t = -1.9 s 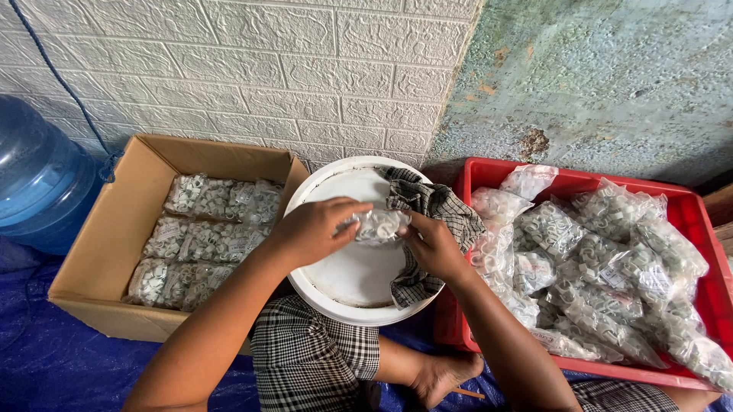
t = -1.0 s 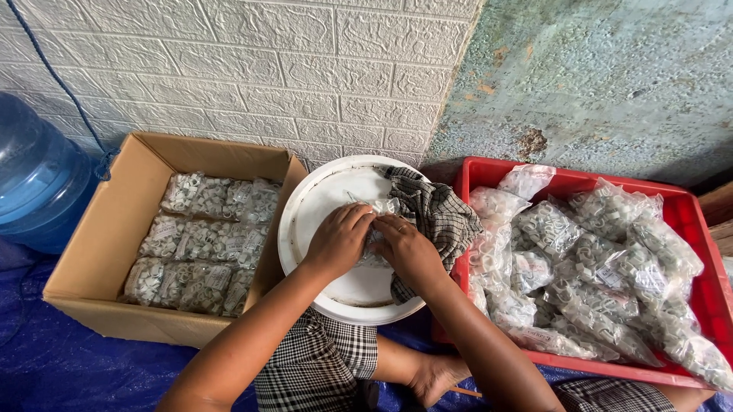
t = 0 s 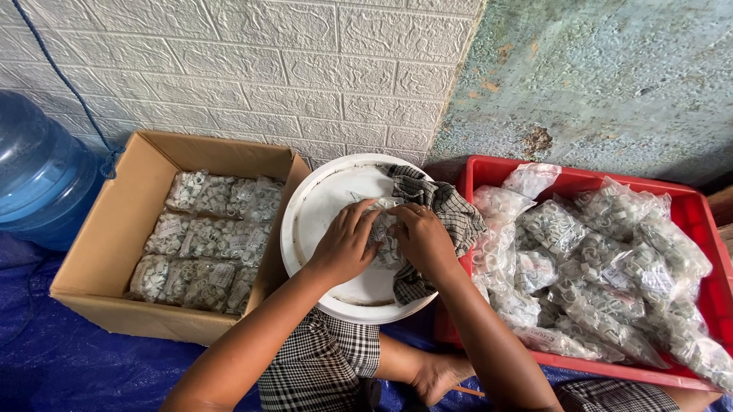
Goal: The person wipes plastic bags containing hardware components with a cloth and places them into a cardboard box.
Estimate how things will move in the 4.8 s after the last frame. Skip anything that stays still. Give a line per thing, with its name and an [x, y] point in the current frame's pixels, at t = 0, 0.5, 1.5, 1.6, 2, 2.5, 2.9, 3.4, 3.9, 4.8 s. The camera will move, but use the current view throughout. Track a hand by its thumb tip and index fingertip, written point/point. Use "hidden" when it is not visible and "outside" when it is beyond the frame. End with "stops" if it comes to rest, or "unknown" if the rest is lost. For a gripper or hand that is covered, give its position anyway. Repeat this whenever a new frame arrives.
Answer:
labelled clear bag of white clips: [381, 232] [383, 235] [378, 230] [379, 228] [378, 225] [379, 218] [379, 217] [380, 216] [383, 232] [375, 239]
left hand: [380, 242]/[379, 209] [385, 246]/[371, 203] [389, 253]/[368, 204] [389, 253]/[369, 207] [387, 254]/[371, 203] [372, 250]/[374, 219] [372, 249]/[371, 241] [370, 240]/[374, 219] [389, 254]/[386, 207] [385, 261]/[382, 201]
right hand: [394, 223]/[389, 209] [396, 223]/[390, 203] [385, 239]/[380, 233] [384, 243]/[377, 232] [390, 241]/[380, 232] [381, 241]/[378, 221] [385, 239]/[383, 230] [389, 237]/[388, 219] [405, 278]/[407, 273] [375, 238]/[369, 208]

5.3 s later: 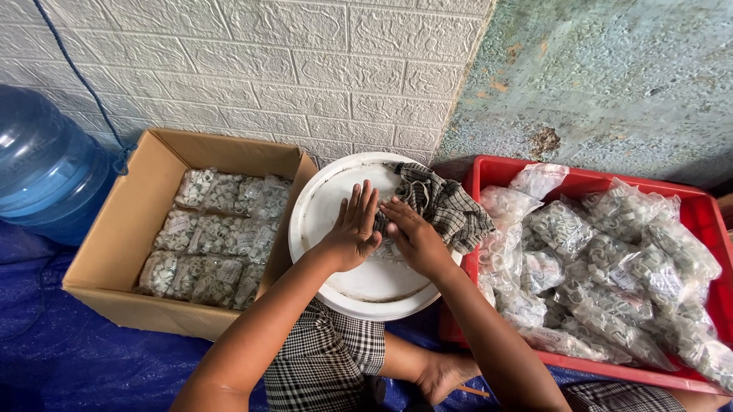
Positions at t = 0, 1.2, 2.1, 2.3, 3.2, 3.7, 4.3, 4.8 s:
labelled clear bag of white clips: [384, 235] [385, 236] [369, 230] [361, 236] [385, 241] [387, 238] [385, 235] [371, 239]
grey checkered cloth: [447, 209] [445, 213] [428, 233] [436, 234] [447, 223] [446, 215] [447, 213] [441, 210]
left hand: [385, 234]/[376, 190] [395, 254]/[392, 214] [380, 196]/[379, 196] [386, 200]/[379, 199] [392, 258]/[365, 185] [393, 252]/[371, 189] [395, 250]/[375, 190] [376, 261]/[369, 207]
right hand: [387, 226]/[381, 209] [378, 214]/[370, 193] [353, 264]/[348, 254] [362, 252]/[362, 246] [372, 217]/[369, 206] [373, 194]/[367, 187] [400, 200]/[386, 187] [410, 205]/[391, 179]

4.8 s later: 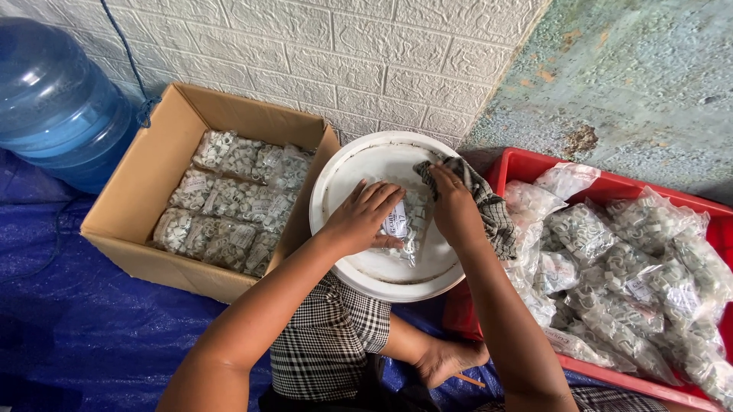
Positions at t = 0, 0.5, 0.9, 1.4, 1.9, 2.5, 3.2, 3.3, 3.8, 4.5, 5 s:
labelled clear bag of white clips: [402, 223] [395, 228] [395, 230] [375, 225] [274, 207] [243, 208] [247, 214] [245, 209] [252, 212] [251, 219] [249, 194]
grey checkered cloth: [479, 204] [458, 221] stops
left hand: [404, 246]/[404, 191] [388, 271]/[397, 197] [382, 261]/[399, 198] [360, 249]/[380, 191] [264, 232]/[275, 170] [229, 227]/[238, 183] [240, 232]/[255, 190] [236, 233]/[253, 190] [248, 235]/[251, 188] [248, 239]/[252, 195] [249, 212]/[251, 164]
right hand: [447, 194]/[430, 165] [393, 283]/[406, 189] [392, 266]/[409, 188] [373, 264]/[393, 185] [277, 241]/[286, 163] [242, 228]/[247, 175] [244, 233]/[259, 185] [233, 232]/[262, 188] [255, 231]/[261, 190] [253, 238]/[256, 193] [258, 213]/[253, 166]

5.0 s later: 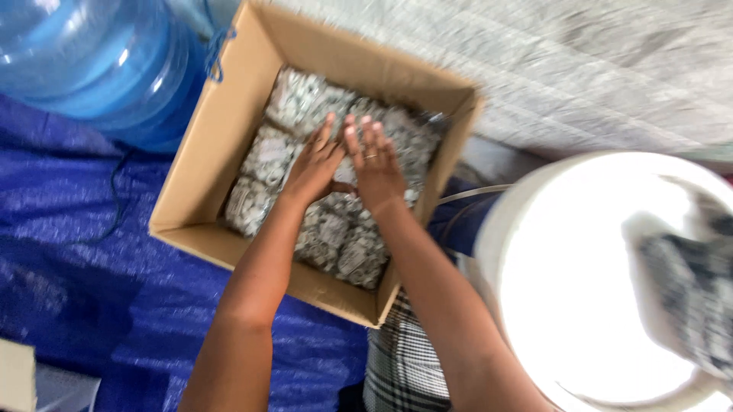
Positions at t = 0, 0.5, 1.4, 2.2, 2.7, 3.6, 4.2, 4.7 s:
clear bag of white clips: outside outside outside outside outside [700, 286] outside outside
left hand: [350, 194]/[353, 131] [476, 238]/[511, 141] [567, 300]/[587, 240] [653, 345]/outside outside [674, 300]/[698, 253] [716, 310]/outside outside
right hand: [357, 189]/[353, 130] [473, 235]/[508, 147] [558, 308]/[622, 262] [643, 341]/[699, 304] outside [679, 298]/[708, 258] outside outside

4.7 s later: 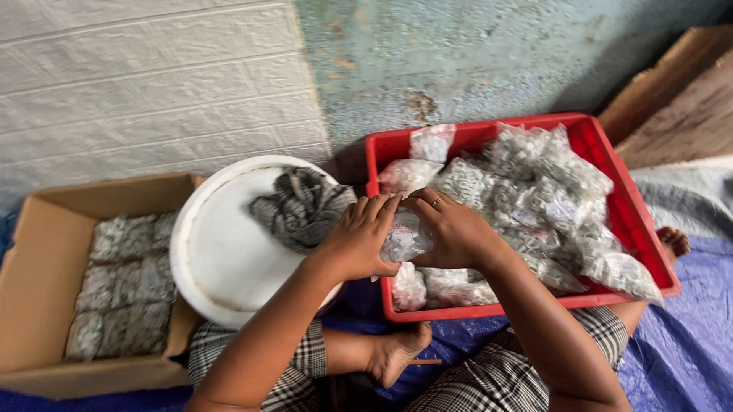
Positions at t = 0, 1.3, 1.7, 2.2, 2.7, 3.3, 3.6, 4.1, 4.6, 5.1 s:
clear bag of white clips: [404, 237] [274, 244] [284, 245] [281, 241] [271, 256] [282, 239] [277, 246] [277, 250] [273, 242] [263, 280]
grey checkered cloth: [304, 209] [304, 209] [329, 199] [317, 212] [322, 220] [317, 202] [322, 211] [317, 211] [303, 202] [316, 214]
left hand: [396, 270]/[395, 196] [290, 259]/[274, 221] [294, 265]/[278, 223] [293, 261]/[274, 223] [290, 255]/[266, 220] [297, 257]/[269, 224] [296, 256]/[270, 231] [298, 256]/[270, 228] [293, 250]/[269, 215] [271, 250]/[269, 256]
right hand: [419, 261]/[412, 210] [302, 256]/[272, 195] [298, 219]/[285, 208] [315, 193]/[313, 191] [285, 260]/[280, 230] [308, 199]/[297, 200] [278, 228]/[268, 207] [270, 236]/[259, 214] [313, 200]/[303, 180] [280, 258]/[262, 227]

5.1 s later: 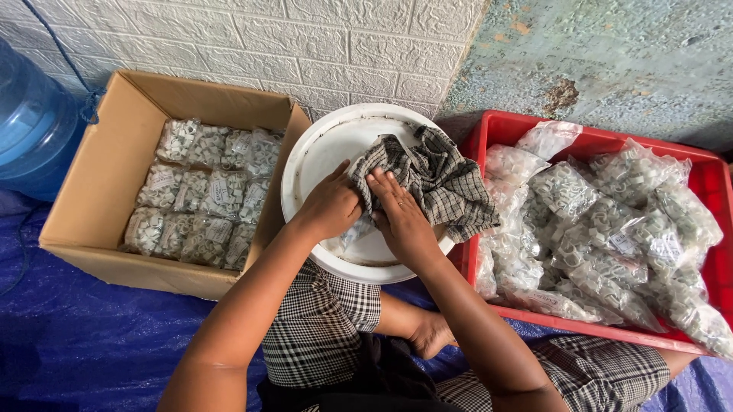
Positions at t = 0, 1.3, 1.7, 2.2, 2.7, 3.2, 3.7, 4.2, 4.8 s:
clear bag of white clips: [355, 231] [362, 221] [367, 217] hidden hidden hidden hidden hidden hidden
left hand: [366, 202]/[357, 206] [377, 239]/[364, 164] [377, 238]/[368, 161] [380, 234]/[371, 167] [372, 209]/[375, 162] [374, 217]/[372, 162] [345, 217]/[368, 165] [368, 203]/[377, 158] [360, 204]/[383, 157]
right hand: [374, 213]/[369, 175] [377, 215]/[365, 189] [379, 202]/[368, 174] [378, 208]/[372, 179] [373, 203]/[374, 166] [381, 198]/[377, 162] [382, 212]/[372, 177] [372, 199]/[373, 169] [379, 231]/[376, 211]

